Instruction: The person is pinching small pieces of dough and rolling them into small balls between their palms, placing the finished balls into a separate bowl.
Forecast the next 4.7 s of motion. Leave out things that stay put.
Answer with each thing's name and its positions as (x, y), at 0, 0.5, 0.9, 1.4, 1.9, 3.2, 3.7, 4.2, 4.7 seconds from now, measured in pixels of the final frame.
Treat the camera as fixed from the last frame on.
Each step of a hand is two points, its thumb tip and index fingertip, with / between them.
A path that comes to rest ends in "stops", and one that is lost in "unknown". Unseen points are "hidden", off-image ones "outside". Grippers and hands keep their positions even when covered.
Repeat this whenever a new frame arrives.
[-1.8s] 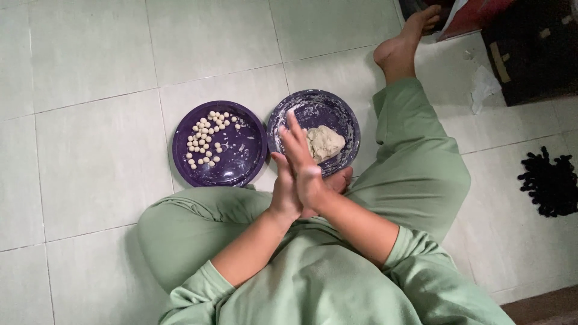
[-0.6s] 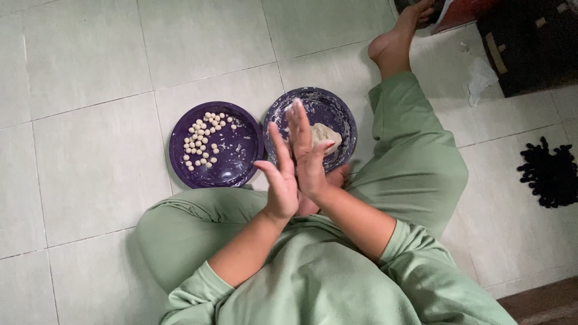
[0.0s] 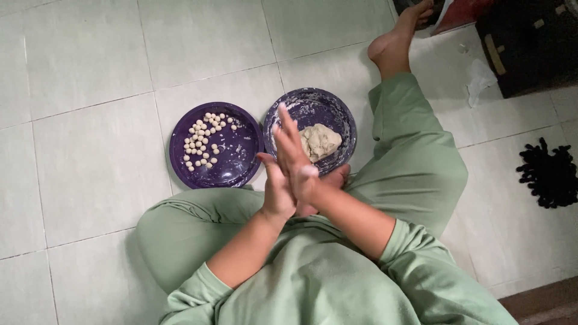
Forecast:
small dough ball: hidden hidden hidden hidden (289, 174) hidden hidden (297, 164) (250, 158)
left hand: (257, 156)/(285, 133) (256, 157)/(281, 134) (261, 152)/(277, 129) (258, 156)/(272, 135) (247, 158)/(273, 132) (246, 152)/(288, 134) (264, 147)/(298, 140) (283, 150)/(302, 146) (242, 150)/(249, 149)
right hand: (316, 173)/(274, 125) (311, 171)/(274, 125) (317, 155)/(289, 111) (314, 177)/(282, 129) (318, 152)/(290, 113) (301, 163)/(269, 126) (303, 169)/(270, 129) (357, 127)/(308, 112) (316, 136)/(309, 135)

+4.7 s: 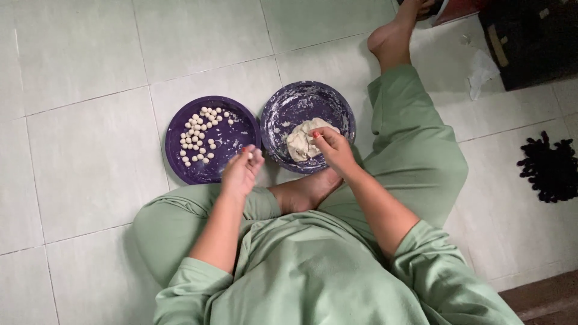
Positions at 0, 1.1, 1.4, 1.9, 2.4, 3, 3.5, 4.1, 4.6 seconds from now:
small dough ball: hidden hidden hidden hidden (304, 143) (276, 165) (272, 173) hidden hidden
left hand: (242, 148)/(249, 146) (232, 160)/(239, 158) (233, 153)/(239, 152) (233, 152)/(239, 152) (233, 151)/(239, 151) (245, 138)/(282, 133) (243, 142)/(276, 137) (246, 155)/(269, 132) (262, 163)/(274, 133)
right hand: (316, 134)/(310, 132) (307, 146)/(304, 135) (296, 160)/(289, 142) (298, 147)/(295, 147) (304, 138)/(304, 139) (282, 165)/(280, 154) (284, 172)/(275, 167) (282, 179)/(255, 148) (293, 184)/(262, 142)

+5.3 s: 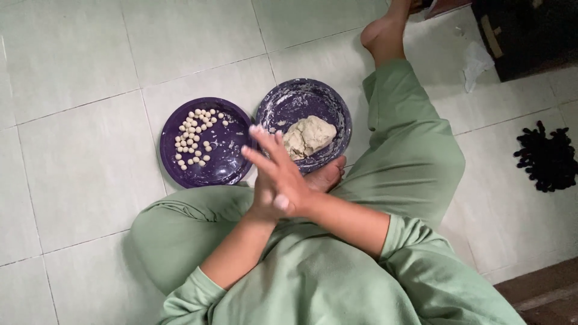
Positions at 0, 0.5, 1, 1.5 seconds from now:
right hand: (284, 204)/(245, 147) (316, 144)/(268, 114) (294, 174)/(243, 137) (289, 184)/(244, 144)

